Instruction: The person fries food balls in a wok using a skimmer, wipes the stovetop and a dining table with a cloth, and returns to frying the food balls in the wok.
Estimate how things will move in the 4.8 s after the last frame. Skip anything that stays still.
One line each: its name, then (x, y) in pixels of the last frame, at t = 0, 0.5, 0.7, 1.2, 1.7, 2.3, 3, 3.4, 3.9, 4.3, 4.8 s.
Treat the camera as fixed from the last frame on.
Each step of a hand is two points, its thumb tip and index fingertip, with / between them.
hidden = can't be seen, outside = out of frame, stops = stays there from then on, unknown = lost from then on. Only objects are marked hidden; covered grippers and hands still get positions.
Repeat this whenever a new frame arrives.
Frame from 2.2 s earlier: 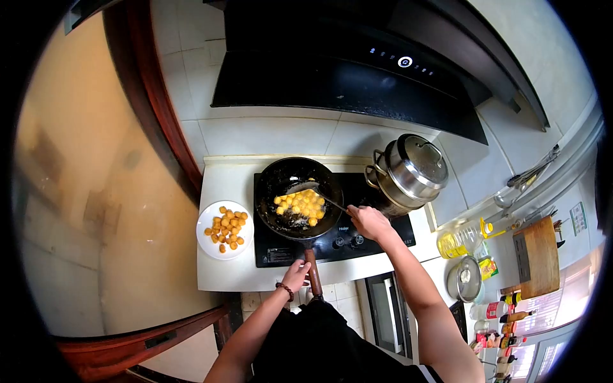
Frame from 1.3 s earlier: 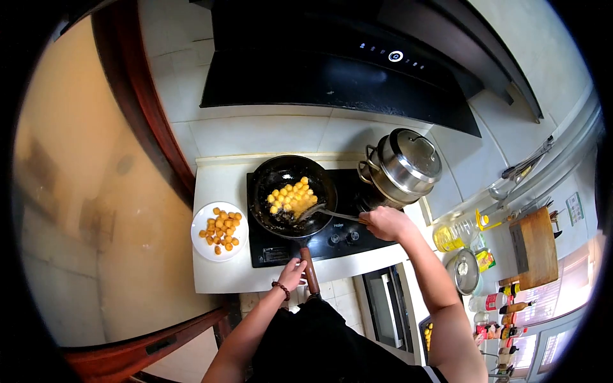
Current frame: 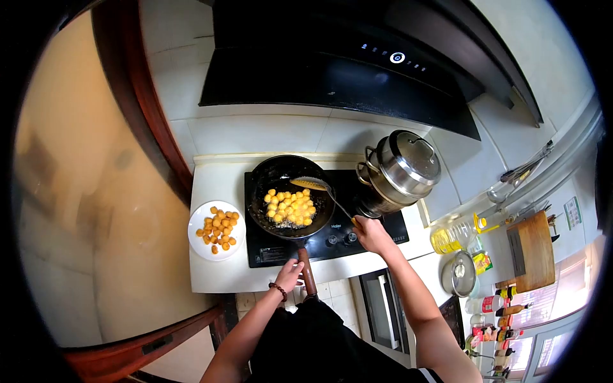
metal skimmer with yellow handle: (328, 191) (321, 201) (322, 204) (320, 200) (322, 200) (319, 175) (316, 200) (309, 206) (327, 186) stops
right hand: (355, 227)/(356, 220) (332, 236)/(338, 241) (336, 234)/(338, 240) (351, 221)/(349, 224) (350, 218)/(344, 221) (344, 206)/(342, 201) (332, 233)/(332, 234) (331, 229)/(325, 230) (339, 217)/(338, 217) (337, 216)/(336, 218) (345, 220)/(344, 222)

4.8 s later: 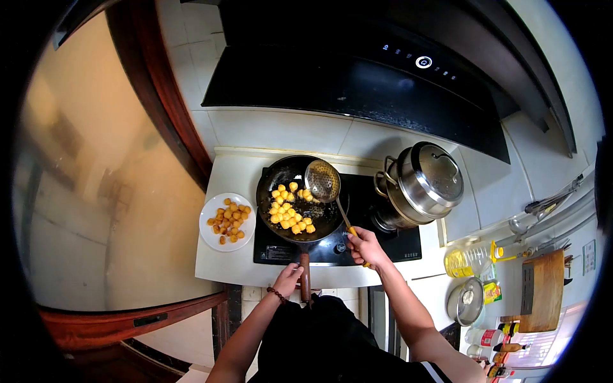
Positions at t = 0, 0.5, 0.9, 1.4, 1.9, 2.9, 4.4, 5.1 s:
metal skimmer with yellow handle: (333, 196) (335, 199) (329, 220) (329, 217) (306, 181) (324, 210) (321, 196) (298, 220)
right hand: (349, 233)/(348, 234) (357, 239)/(354, 237) (372, 254)/(366, 242) (366, 247)/(364, 238) (349, 211)/(342, 195) (367, 243)/(363, 231) (357, 222)/(350, 210) (335, 251)/(330, 244)

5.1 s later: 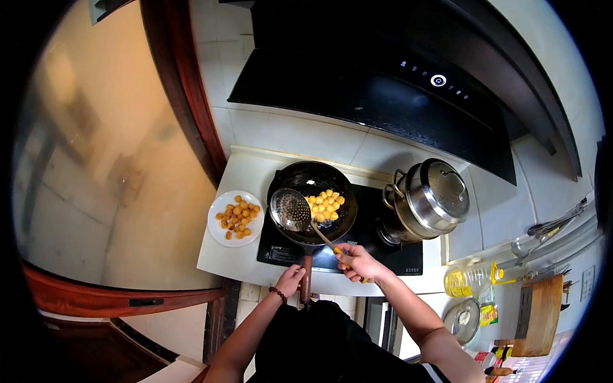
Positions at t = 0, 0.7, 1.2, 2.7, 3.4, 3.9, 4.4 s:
metal skimmer with yellow handle: (306, 221) (339, 194) (337, 205) (336, 195) (342, 199) (346, 196) (333, 195)
right hand: (338, 255)/(334, 248) (362, 231)/(363, 219) (352, 241)/(355, 229) (355, 228)/(350, 224) (352, 230)/(349, 227) (357, 230)/(352, 225) (350, 230)/(345, 226)

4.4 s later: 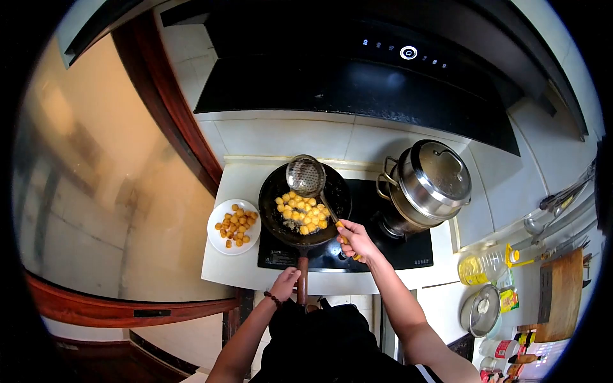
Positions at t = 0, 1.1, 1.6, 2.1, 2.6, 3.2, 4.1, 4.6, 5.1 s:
metal skimmer with yellow handle: (318, 191) (324, 198) (334, 199) (338, 198) (328, 202) stops
right hand: (339, 226)/(335, 222) (346, 235)/(341, 227) (350, 233)/(347, 231) (350, 236)/(347, 239) (342, 236)/(337, 239) (345, 235)/(342, 239) (343, 235)/(340, 238) (347, 246)/(344, 250) (344, 236)/(338, 236)

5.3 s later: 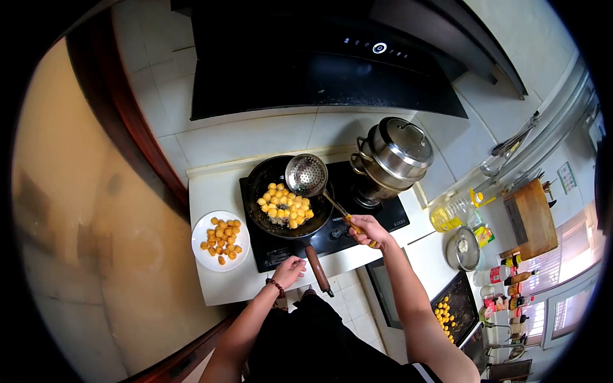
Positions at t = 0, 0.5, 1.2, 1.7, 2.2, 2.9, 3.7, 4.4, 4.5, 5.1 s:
metal skimmer with yellow handle: (320, 190) (319, 188) (284, 186) (282, 189) (312, 174) (343, 199) (329, 169) (312, 181) (313, 183) (306, 197)
right hand: (353, 217)/(349, 220) (341, 214)/(337, 217) (318, 217)/(317, 217) (328, 197)/(319, 185) (355, 189)/(347, 179) (392, 198)/(382, 195) (360, 193)/(359, 187) (338, 203)/(337, 201) (343, 200)/(341, 205) (345, 199)/(339, 205)

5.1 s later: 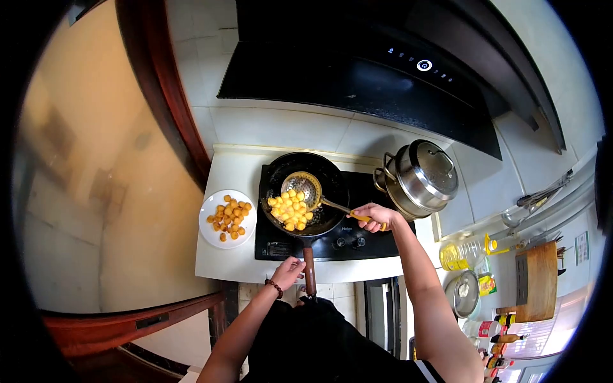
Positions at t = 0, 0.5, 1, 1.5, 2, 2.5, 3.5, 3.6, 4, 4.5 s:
metal skimmer with yellow handle: (318, 199) (328, 199) (335, 191) (317, 193) (317, 195) (330, 206) (324, 219) (323, 214) (331, 190) (330, 193)
right hand: (356, 211)/(349, 215) (359, 219)/(350, 220) (355, 218)/(349, 217) (338, 222)/(334, 225) (343, 227)/(336, 224) (365, 238)/(359, 231) (360, 244)/(356, 235) (359, 242)/(355, 235) (366, 222)/(362, 210) (365, 226)/(361, 213)

